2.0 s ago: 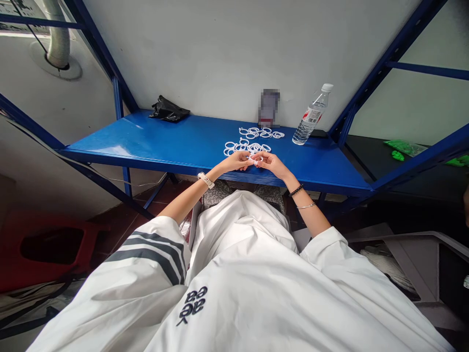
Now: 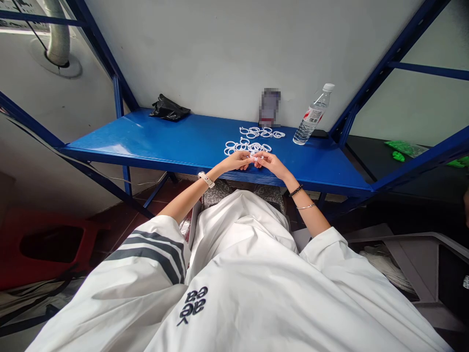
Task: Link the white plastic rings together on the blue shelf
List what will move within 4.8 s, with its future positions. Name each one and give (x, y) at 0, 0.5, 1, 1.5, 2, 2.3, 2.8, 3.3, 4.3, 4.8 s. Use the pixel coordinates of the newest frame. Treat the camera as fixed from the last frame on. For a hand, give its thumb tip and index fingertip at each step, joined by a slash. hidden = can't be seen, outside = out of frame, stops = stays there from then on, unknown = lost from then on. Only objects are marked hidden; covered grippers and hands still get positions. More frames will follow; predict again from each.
right hand: (254, 159)/(252, 160) (255, 162)/(253, 155) (256, 162)/(252, 156) (255, 161)/(257, 163) (256, 159)/(257, 164) (257, 158)/(257, 164) (257, 158)/(257, 164) (256, 158)/(256, 162) (255, 159)/(257, 164) (256, 161)/(259, 167)

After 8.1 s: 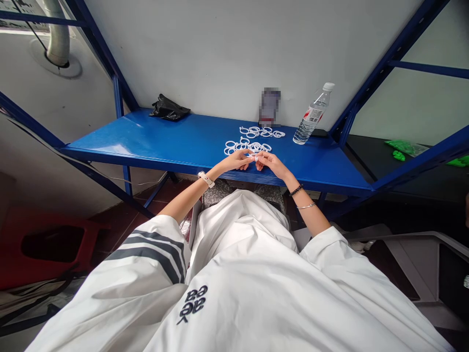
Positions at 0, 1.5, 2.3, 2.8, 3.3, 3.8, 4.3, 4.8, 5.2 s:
right hand: (256, 157)/(255, 162) (255, 167)/(257, 165) (254, 166)/(256, 165) (255, 163)/(256, 165) (254, 162)/(256, 166) (254, 161)/(256, 167) (255, 159)/(256, 167) (253, 166)/(256, 166) (253, 167)/(256, 166)

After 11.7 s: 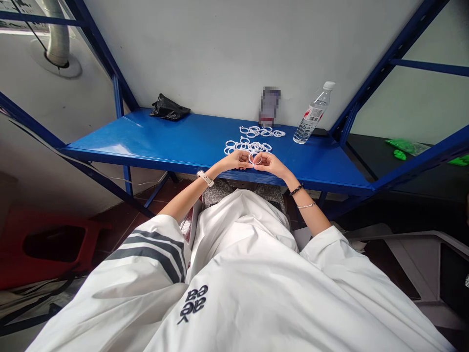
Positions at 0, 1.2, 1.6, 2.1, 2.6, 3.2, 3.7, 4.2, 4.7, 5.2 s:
right hand: (253, 168)/(254, 164) (251, 164)/(256, 163) (251, 164)/(249, 154) (251, 164)/(248, 146) (259, 152)/(250, 154) (258, 154)/(252, 157) (262, 152)/(257, 158) (260, 152)/(257, 159) (259, 154)/(256, 161) (258, 155)/(256, 160)

